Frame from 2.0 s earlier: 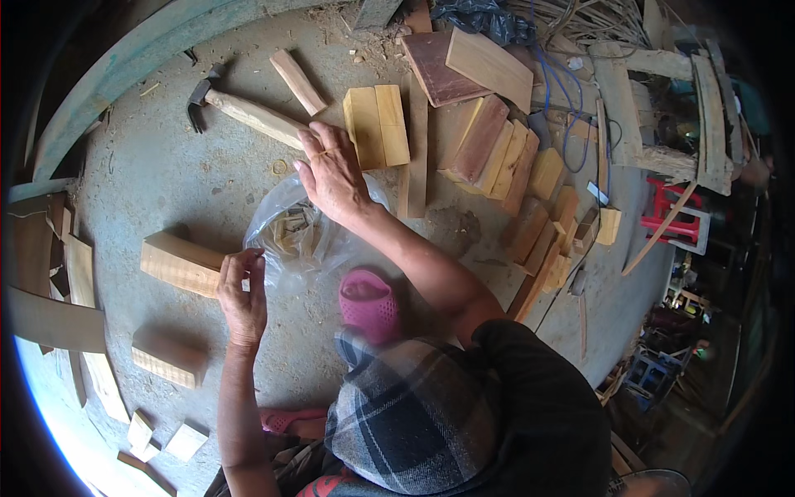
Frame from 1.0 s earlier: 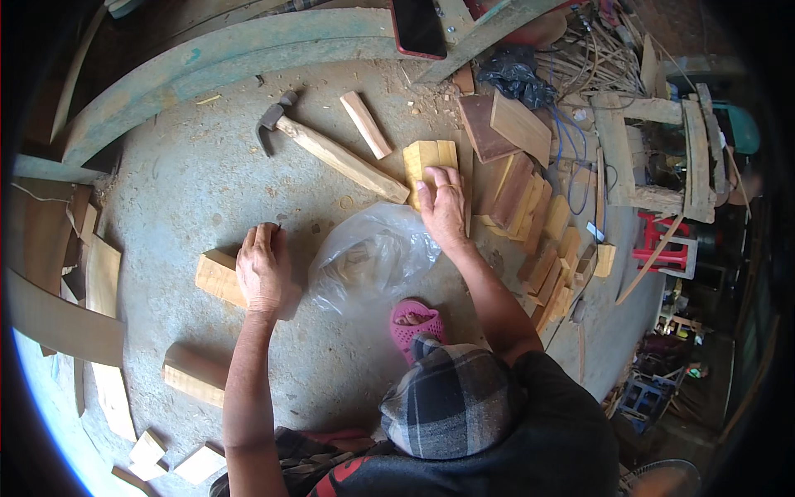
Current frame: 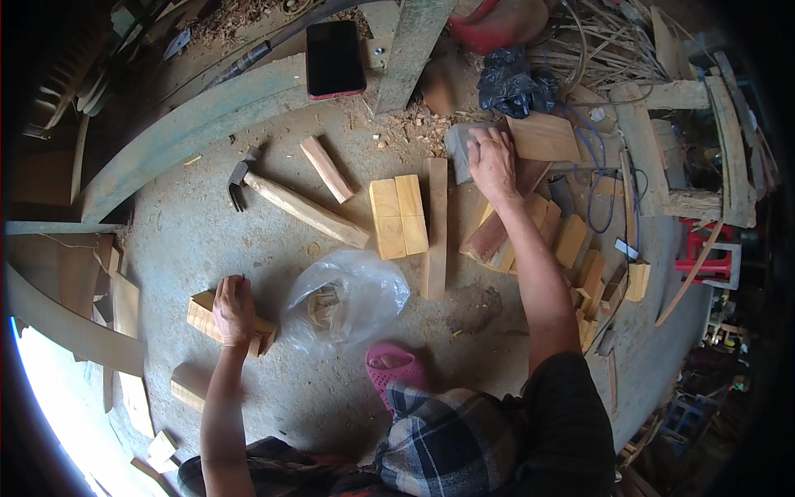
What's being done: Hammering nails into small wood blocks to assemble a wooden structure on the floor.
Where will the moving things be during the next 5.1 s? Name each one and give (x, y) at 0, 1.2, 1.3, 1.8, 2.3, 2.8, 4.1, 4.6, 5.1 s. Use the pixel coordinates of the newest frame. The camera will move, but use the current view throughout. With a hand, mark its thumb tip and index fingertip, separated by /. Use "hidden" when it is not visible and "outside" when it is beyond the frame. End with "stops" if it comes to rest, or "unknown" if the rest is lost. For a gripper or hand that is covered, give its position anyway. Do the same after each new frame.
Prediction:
rusty flat metal strip: hidden (473, 118) (470, 115) (447, 136) (419, 146) (361, 207) (443, 79) (422, 123) hidden
steel nail: hidden hidden hidden hidden (263, 264) (281, 277) stops
steel nail: hidden hidden hidden hidden (438, 203) (392, 235) (451, 92) (434, 82) (343, 236)
left hand: (243, 282)/(240, 282) (246, 281)/(242, 282) (245, 280)/(242, 281) (245, 280)/(241, 280) (270, 262)/(267, 259) (386, 253)/(391, 246) (348, 310)/(349, 300) (354, 316)/(355, 308) (337, 257)/(330, 242)
right hand: (471, 143)/(472, 130) (488, 141)/(484, 127) (488, 149)/(485, 134) (483, 173)/(478, 161) (462, 189)/(461, 173) (412, 234)/(404, 220) (447, 90)/(448, 91) (443, 70)/(442, 73) (348, 216)/(345, 217)

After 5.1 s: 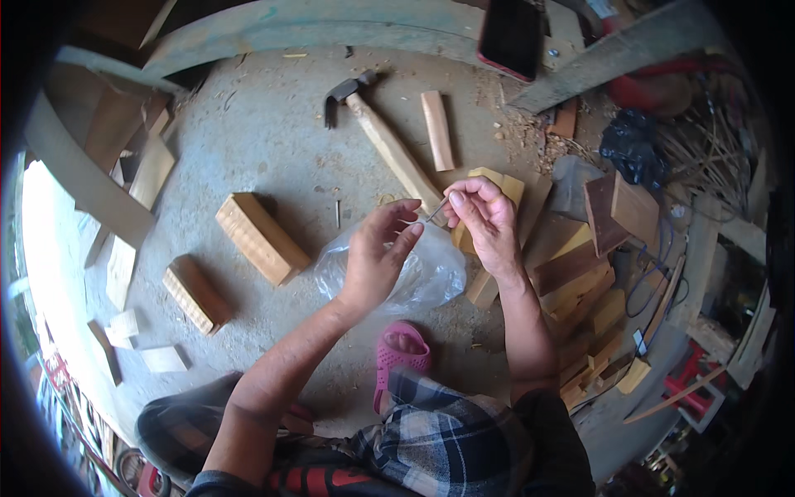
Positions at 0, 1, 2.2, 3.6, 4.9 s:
claw hammer with wooden handle: (383, 139) (391, 131) (276, 277) (343, 288) (326, 301)
steel nail: (436, 210) (258, 240) (260, 230) (247, 219) (277, 293)
left hand: (417, 227)/(413, 208) (257, 240)/(255, 241) (262, 235)/(255, 232) (247, 221)/(242, 219) (282, 296)/(279, 296)
right hand: (453, 194)/(446, 193) (387, 146)/(404, 121) (280, 299)/(295, 269) (344, 308)/(353, 289) (333, 315)/(339, 294)

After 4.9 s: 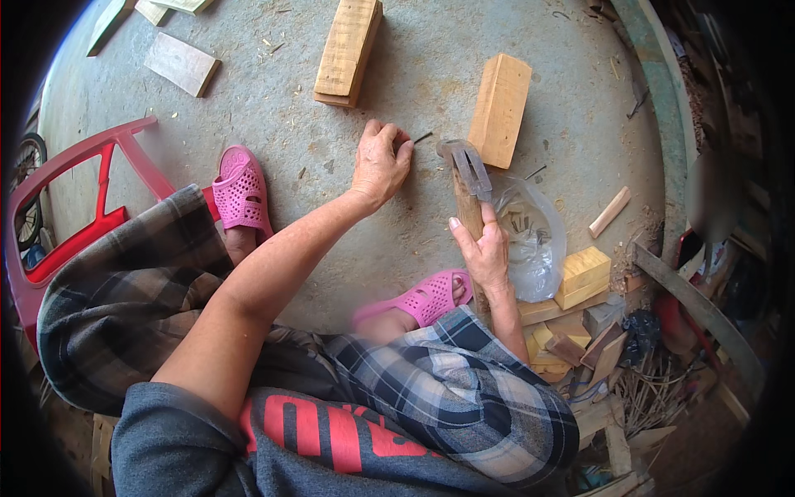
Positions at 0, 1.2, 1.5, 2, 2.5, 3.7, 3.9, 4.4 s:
claw hammer with wooden handle: (471, 209) (454, 199) (465, 194) (472, 195) (496, 215) (535, 231) (535, 219) (530, 209)
steel nail: (405, 140) (411, 146) hidden hidden hidden (507, 104) (511, 108) (515, 109)
left hand: (407, 148)/(402, 144) (407, 147)/(403, 146) (406, 143)/(399, 142) (408, 144)/(402, 143) (395, 122)/(395, 121) (502, 97)/(503, 90) (504, 100)/(506, 94) (506, 102)/(508, 97)
right hand: (454, 221)/(470, 210) (445, 210)/(460, 193) (447, 208)/(467, 185) (453, 206)/(471, 179) (478, 227)/(484, 218) (517, 240)/(520, 232) (517, 224)/(525, 209) (512, 211)/(521, 199)

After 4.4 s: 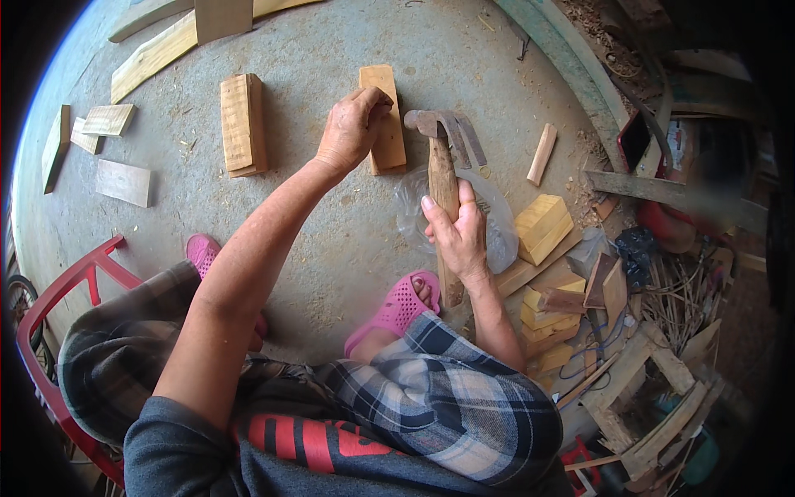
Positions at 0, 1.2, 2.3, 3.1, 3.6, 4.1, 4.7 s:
claw hammer with wooden handle: (443, 189) (470, 134) (455, 161) (434, 133) (445, 130) (450, 138) (475, 96)
stack of light wood pieces: (384, 119) (384, 119) (392, 102) (395, 104) (401, 109) stops
steel nail: (388, 109) (387, 108) (389, 91) stops
left hand: (383, 107)/(384, 102) (383, 107)/(385, 101) (389, 124)/(372, 89) (388, 121)/(379, 95) (391, 126)/(382, 97) (390, 119)/(384, 96) (390, 127)/(382, 98)
right hand: (424, 199)/(434, 184) (428, 165)/(449, 144) (437, 164)/(449, 157) (428, 150)/(448, 125) (429, 128)/(448, 124) (427, 128)/(452, 134) (443, 102)/(473, 108)

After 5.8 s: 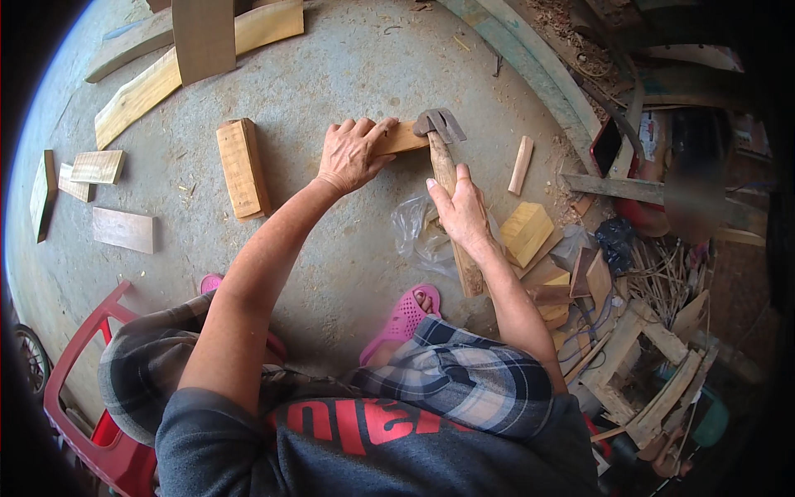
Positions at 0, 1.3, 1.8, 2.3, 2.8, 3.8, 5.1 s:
claw hammer with wooden handle: (447, 184) (412, 222) (434, 211) (428, 228) (458, 226) (428, 177) (487, 124)
stack of light wood pieces: (390, 139) (373, 143) (380, 141) (377, 141) (380, 128) (372, 118) (366, 123)
left hand: (388, 162)/(392, 122) (360, 183)/(376, 145) (363, 183)/(382, 144) (359, 181)/(379, 144) (369, 148)/(360, 125) (364, 149)/(348, 127) (355, 152)/(339, 128)
right hand: (433, 183)/(450, 181) (415, 237)/(420, 210) (436, 229)/(437, 202) (437, 234)/(437, 208) (444, 245)/(453, 223) (424, 156)/(416, 164) (436, 153)/(456, 139)

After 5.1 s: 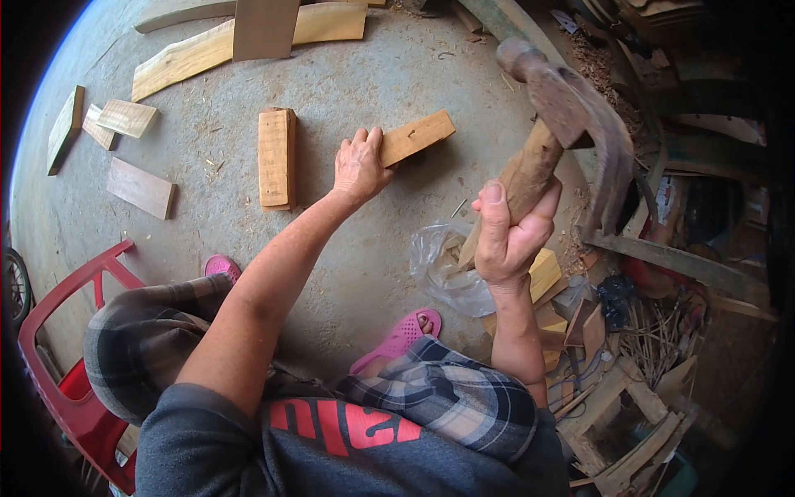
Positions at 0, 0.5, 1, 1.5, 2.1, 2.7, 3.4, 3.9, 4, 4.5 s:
claw hammer with wooden handle: (528, 168) (510, 150) (475, 153) (501, 133) (540, 105) (473, 201) (517, 98) (550, 96) (482, 150) (489, 223)
stack of light wood pieces: (405, 142) (405, 144) (411, 150) (410, 151) (413, 149) (418, 162) (416, 154) stops
left hand: (388, 167)/(379, 141) (390, 167)/(378, 145) (393, 177)/(387, 150) (393, 175)/(390, 148) (392, 172)/(388, 145) (401, 178)/(401, 150) (403, 172)/(397, 149) (403, 170)/(396, 145) (408, 171)/(401, 147) (408, 174)/(402, 146)
right hand: (477, 186)/(496, 176) (482, 168)/(500, 156) (454, 161)/(476, 155) (482, 142)/(506, 137) (475, 130)/(514, 96) (472, 204)/(491, 180) (468, 129)/(503, 102) (483, 128)/(518, 101) (468, 165)/(493, 138) (464, 223)/(482, 215)

